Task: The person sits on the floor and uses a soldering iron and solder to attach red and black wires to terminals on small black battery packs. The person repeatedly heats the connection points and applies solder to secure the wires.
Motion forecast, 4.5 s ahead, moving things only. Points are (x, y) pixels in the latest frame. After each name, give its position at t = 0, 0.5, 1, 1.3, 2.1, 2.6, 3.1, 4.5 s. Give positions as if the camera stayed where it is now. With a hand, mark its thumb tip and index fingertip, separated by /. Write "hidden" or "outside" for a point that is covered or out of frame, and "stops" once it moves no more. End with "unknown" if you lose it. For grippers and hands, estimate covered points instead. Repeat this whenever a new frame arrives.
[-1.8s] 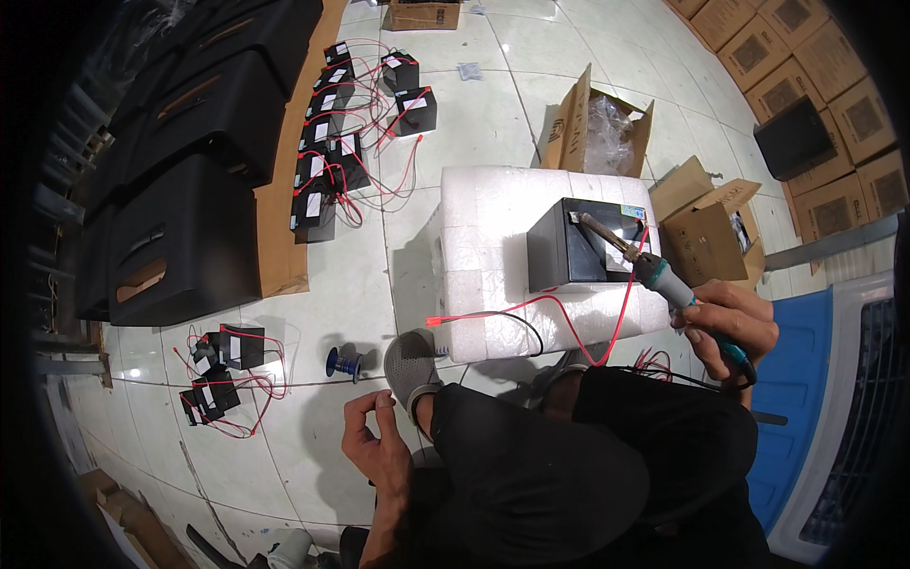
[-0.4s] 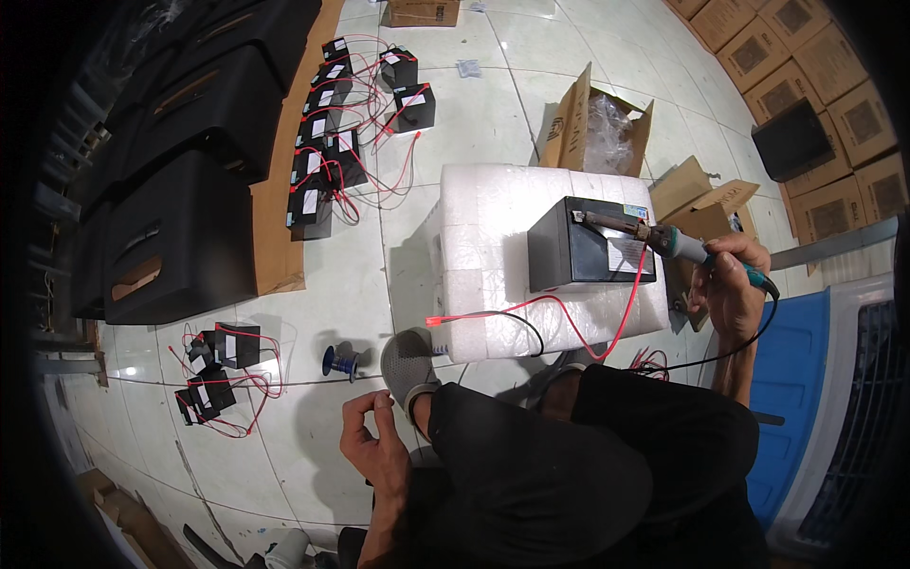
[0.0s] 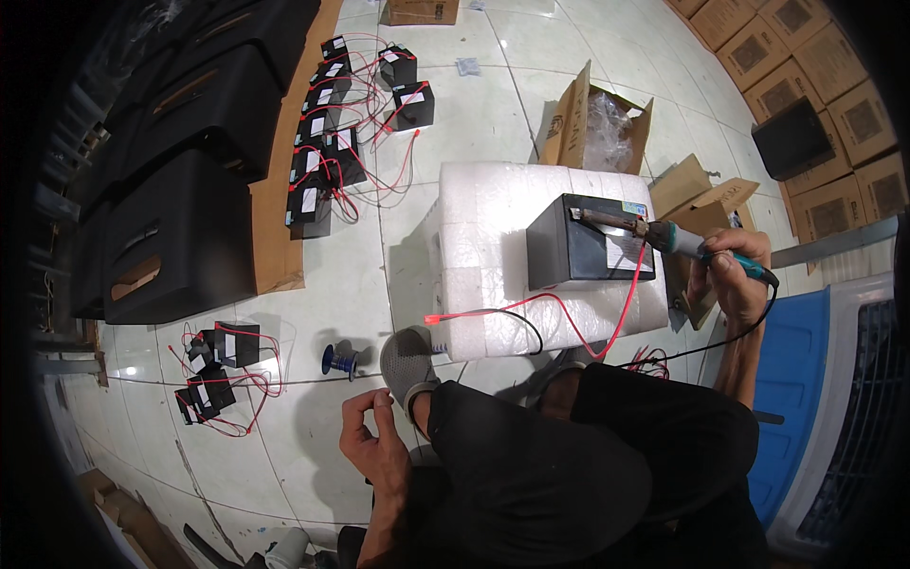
teal and grey soldering iron: (675, 239) (675, 237) (675, 239) (675, 239) (766, 193) (736, 212) (667, 291) (657, 267)
black wire: (536, 333) (536, 333) (536, 333) (536, 333) (505, 356) (489, 382) (536, 361) (587, 311)
right hand: (718, 261)/(704, 242) (717, 258)/(701, 241) (718, 263)/(703, 248) (722, 267)/(706, 252) (789, 228)/(767, 222) (777, 261)/(758, 234) (727, 322)/(708, 296) (697, 305)/(684, 289)

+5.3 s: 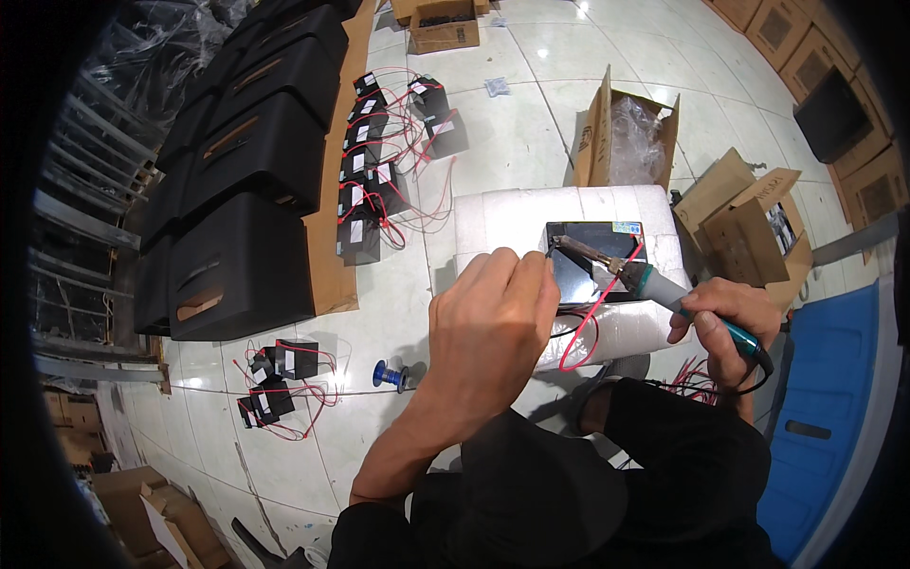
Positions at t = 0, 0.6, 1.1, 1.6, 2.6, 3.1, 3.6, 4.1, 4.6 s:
teal and grey soldering iron: (654, 284) (660, 260) (663, 251) (662, 245) (662, 242) (660, 258) (661, 252) (661, 253) (661, 261)
black wire: (563, 333) (553, 343) (559, 342) (560, 344) (563, 346) (553, 346) stops
left hand: (545, 276)/(533, 284) (540, 272)/(531, 276) (544, 275)/(534, 277) (545, 279)/(538, 271) (540, 288)/(536, 274) (520, 284)/(518, 270) (527, 284)/(525, 268) stops
right hand: (701, 319)/(682, 303) (716, 274)/(690, 263) (719, 256)/(692, 252) (714, 263)/(694, 253) (710, 266)/(693, 254) (714, 271)/(694, 263) (718, 268)/(693, 258) (719, 267)/(692, 257) (719, 274)/(693, 263)

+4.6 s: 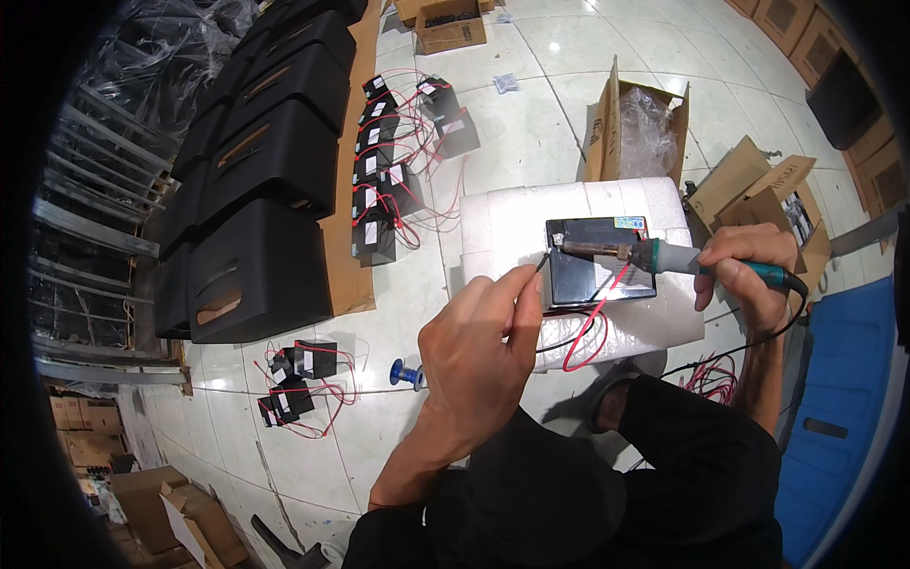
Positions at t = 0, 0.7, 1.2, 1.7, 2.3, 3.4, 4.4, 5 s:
teal and grey soldering iron: (667, 257) (682, 235) (831, 329) (767, 330) (772, 367) (789, 364) (799, 381) (796, 339)
black wire: (552, 349) (543, 351) (498, 360) (495, 361) (476, 351) (481, 341) (492, 359) (529, 356)
left hand: (528, 287)/(526, 270) (513, 296)/(507, 279) (384, 315)/(389, 321) (402, 322)/(399, 322) (393, 304)/(395, 310) (389, 308)/(392, 314) (411, 322)/(408, 310) (502, 288)/(494, 268)
right hand: (727, 270)/(700, 259) (753, 238)/(717, 232) (849, 330)/(834, 315) (776, 333)/(769, 329) (772, 363)/(774, 360) (789, 368)/(789, 360) (818, 400)/(814, 388) (829, 361)/(814, 349)

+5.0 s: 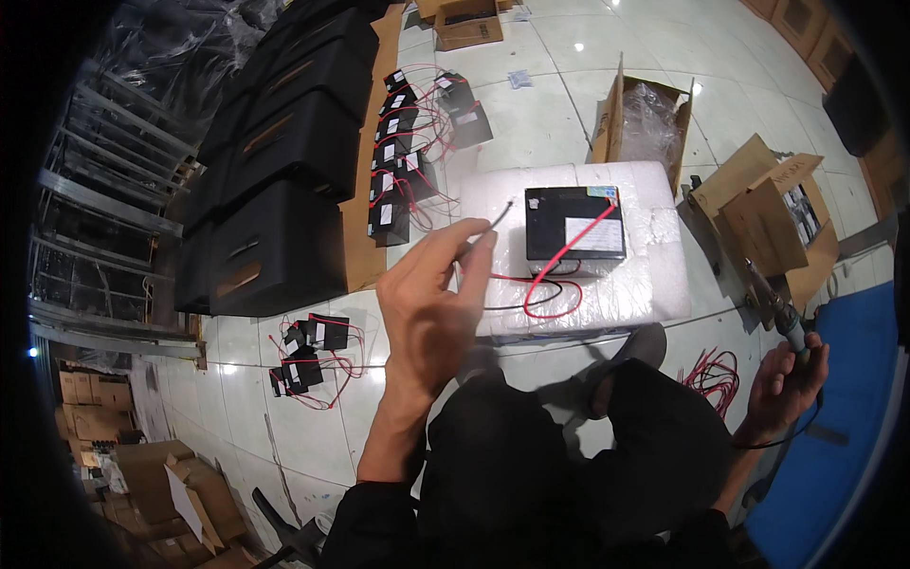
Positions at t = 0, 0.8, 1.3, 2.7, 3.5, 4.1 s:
teal and grey soldering iron: (789, 324) (640, 186) (641, 188) (637, 184) (643, 219) (643, 219)
left hand: (484, 244)/(477, 227) (485, 247)/(480, 230) (495, 252)/(496, 235) (493, 250)/(493, 234) (501, 251)/(502, 235) (502, 253)/(504, 238)
right hand: (825, 350)/(808, 334) (690, 134)/(664, 173) (686, 136)/(673, 180) (676, 163)/(657, 173) (687, 221)/(667, 219) (687, 217)/(666, 220)

